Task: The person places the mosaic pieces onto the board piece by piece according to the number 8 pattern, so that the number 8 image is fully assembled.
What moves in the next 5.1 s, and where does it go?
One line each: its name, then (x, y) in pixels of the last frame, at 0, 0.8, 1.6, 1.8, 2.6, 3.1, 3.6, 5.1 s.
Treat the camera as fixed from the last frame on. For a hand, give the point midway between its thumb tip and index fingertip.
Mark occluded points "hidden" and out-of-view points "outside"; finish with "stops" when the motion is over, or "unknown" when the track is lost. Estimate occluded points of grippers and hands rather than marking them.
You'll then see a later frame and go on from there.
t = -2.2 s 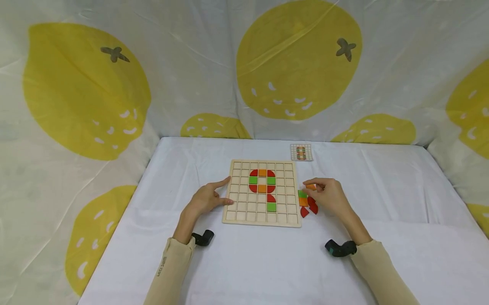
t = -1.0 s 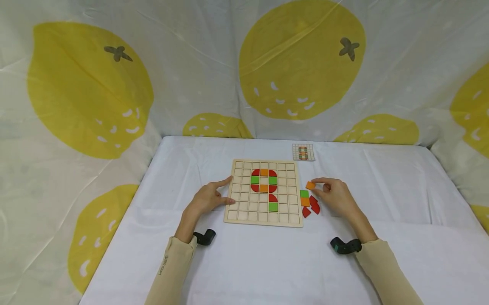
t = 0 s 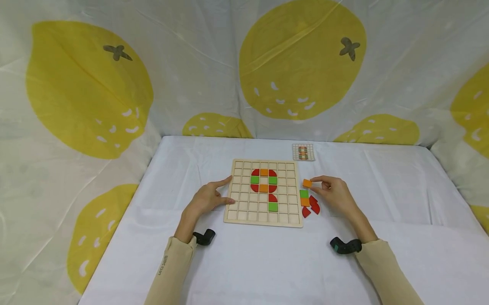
orange square tile: (307, 183) (268, 197) (263, 197) stops
right hand: (306, 186) (265, 198) (260, 198) (260, 198) (299, 192) (302, 195) (307, 198) (314, 197)

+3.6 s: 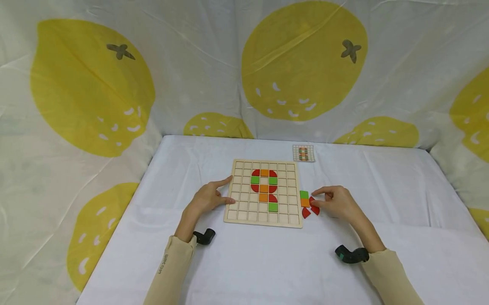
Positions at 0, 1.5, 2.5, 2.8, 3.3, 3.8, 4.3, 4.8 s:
red quarter-circle tile: (313, 201) (317, 195) (262, 195) (256, 196) stops
right hand: (308, 199) (314, 198) (257, 196) (252, 197) (252, 197) (250, 197) (250, 197) (256, 197)

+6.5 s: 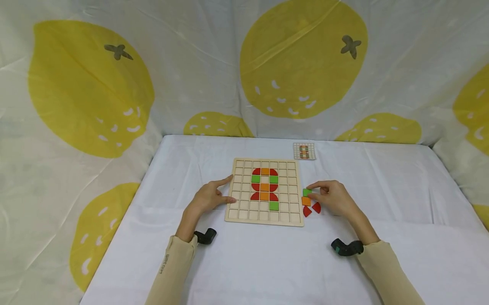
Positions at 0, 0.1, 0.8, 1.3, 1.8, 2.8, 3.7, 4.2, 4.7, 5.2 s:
green square tile: (307, 192) (309, 190) (308, 190) (308, 190) (308, 190) (305, 189) (257, 204) stops
right hand: (304, 194) (305, 192) (308, 192) (304, 196) (306, 193) (304, 191) (253, 206) (252, 206) (251, 206) (285, 200)

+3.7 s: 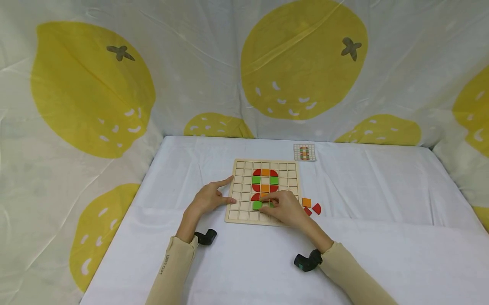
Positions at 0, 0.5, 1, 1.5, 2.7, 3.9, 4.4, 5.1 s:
red quarter-circle tile: (317, 208) (317, 208) (317, 208) (317, 208) (317, 208) (318, 211) (316, 211) (290, 213)
right hand: (254, 207) (252, 207) (252, 207) (285, 201) (314, 209) (316, 215) (313, 215) (285, 216)

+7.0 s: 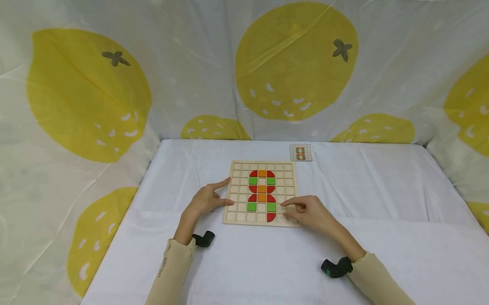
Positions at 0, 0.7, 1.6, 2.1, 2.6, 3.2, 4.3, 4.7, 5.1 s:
orange square tile: (303, 202) (303, 202) (296, 202) (270, 212) (262, 217) stops
right hand: (278, 212) (301, 204) (294, 205) (267, 215) (259, 219) (257, 219) (302, 216) (298, 215) (301, 212)

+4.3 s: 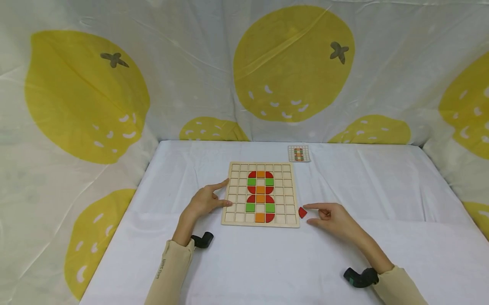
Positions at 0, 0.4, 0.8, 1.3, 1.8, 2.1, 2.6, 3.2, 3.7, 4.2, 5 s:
red quarter-circle tile: (303, 213) (302, 213) (302, 209) (304, 204) (270, 209) (253, 217) stops
right hand: (301, 216) (297, 216) (299, 212) (303, 207) (268, 213) (251, 220) (247, 221) stops

